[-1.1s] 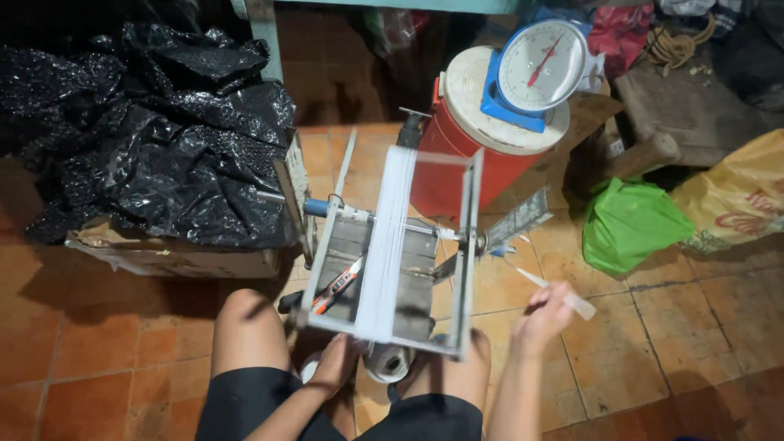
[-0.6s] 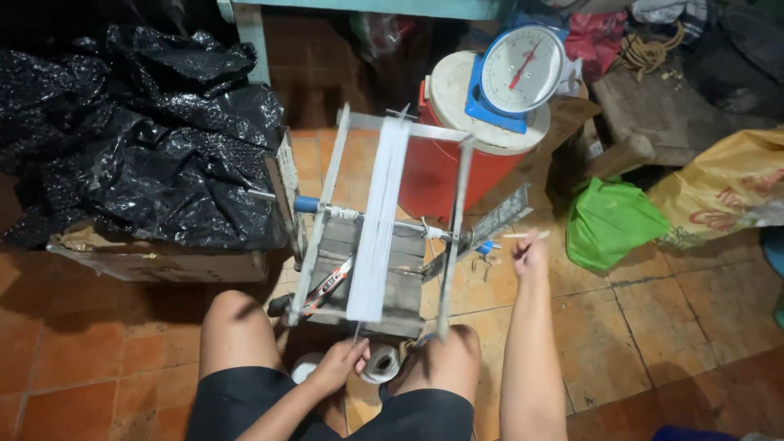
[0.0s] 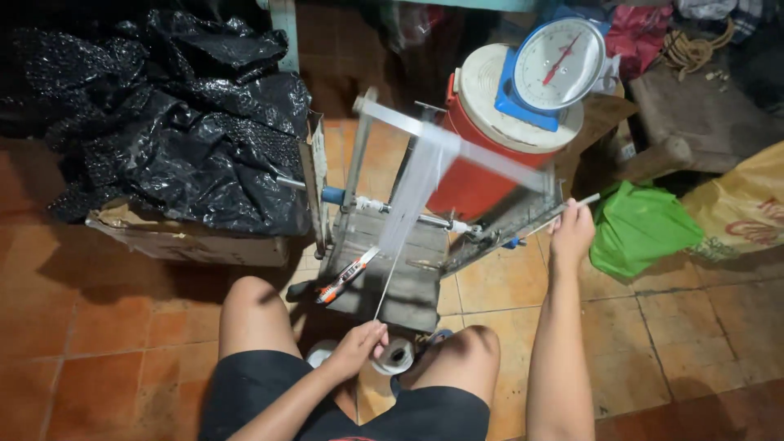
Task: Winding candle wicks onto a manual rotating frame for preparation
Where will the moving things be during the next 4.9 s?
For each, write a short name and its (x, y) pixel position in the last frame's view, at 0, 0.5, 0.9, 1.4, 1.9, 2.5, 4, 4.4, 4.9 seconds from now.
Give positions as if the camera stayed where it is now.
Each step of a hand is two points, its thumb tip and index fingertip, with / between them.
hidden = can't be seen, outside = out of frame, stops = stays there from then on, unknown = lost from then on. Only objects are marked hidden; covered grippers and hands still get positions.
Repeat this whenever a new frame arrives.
metal winding frame with white wick: (416, 196) (402, 236) (414, 187) (406, 231) (410, 219) (406, 202) (404, 209) (410, 231) (408, 216)
white crank handle stick: (564, 214) (535, 301) (566, 214) (559, 267) (549, 251) (557, 222) (553, 223) (547, 265) (534, 250)
white wick strand: (381, 304) (378, 301) (376, 299) (375, 306) (375, 301) (373, 311) (367, 314) (374, 303) (372, 298)
right hand: (569, 206)/(560, 213) (548, 294)/(530, 301) (575, 204)/(566, 214) (581, 265)/(561, 273) (551, 247)/(550, 261) (559, 215)/(559, 228) (552, 221)/(551, 229) (557, 266)/(542, 272) (539, 251)/(541, 254)

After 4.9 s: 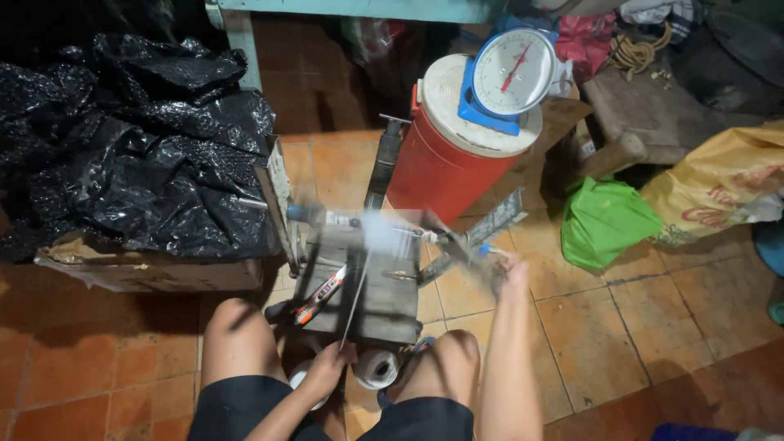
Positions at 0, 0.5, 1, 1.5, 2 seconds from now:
metal winding frame with white wick: (382, 233) (388, 211) (372, 251) (380, 216) (374, 244)
white crank handle stick: (507, 257) (534, 218) (529, 287) hidden hidden
white wick strand: (349, 321) (345, 319) (339, 337) (343, 328) (345, 331)
left hand: (351, 350)/(353, 363) (346, 346)/(348, 363) (331, 353)/(338, 357) (343, 347)/(346, 363) (335, 349)/(342, 360)
right hand: (511, 258)/(514, 261) (531, 218)/(526, 228) (523, 280)/(511, 285) (541, 243)/(529, 247) (481, 253)/(482, 244)

